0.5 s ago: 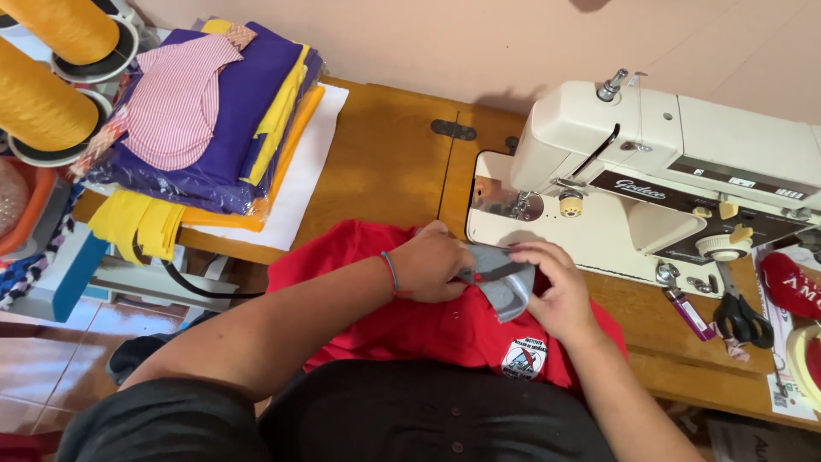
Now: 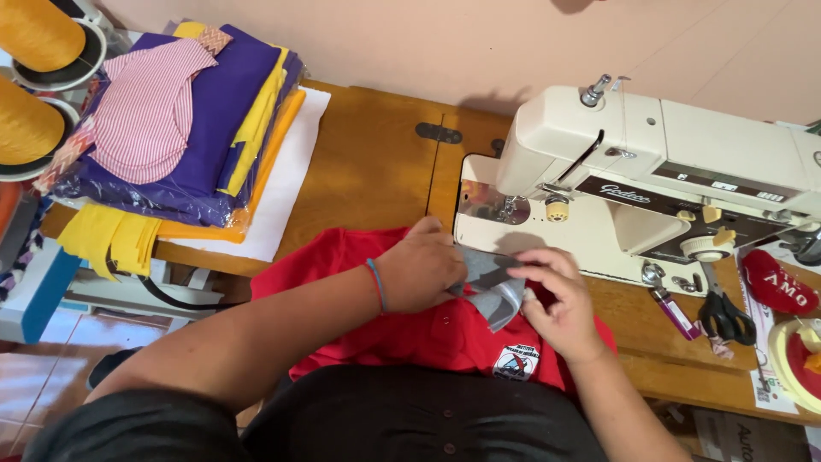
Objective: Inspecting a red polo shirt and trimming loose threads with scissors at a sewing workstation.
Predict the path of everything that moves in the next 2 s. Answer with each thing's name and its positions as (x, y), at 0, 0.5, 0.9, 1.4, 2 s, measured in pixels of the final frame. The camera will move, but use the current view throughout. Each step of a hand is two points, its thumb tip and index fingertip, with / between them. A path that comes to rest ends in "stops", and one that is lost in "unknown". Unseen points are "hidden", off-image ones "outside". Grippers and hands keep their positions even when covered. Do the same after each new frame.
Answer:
red polo shirt with grey collar: (443, 320) (450, 340) (445, 338) (435, 342) (438, 336)
left hand: (448, 298)/(452, 280) (442, 334)/(433, 323) (411, 292)/(405, 288) (387, 281)/(392, 290) (397, 271)/(402, 261)
right hand: (521, 293)/(512, 272) (504, 326)/(503, 291) (541, 322)/(534, 301) (542, 330)/(540, 324) (551, 318)/(538, 295)

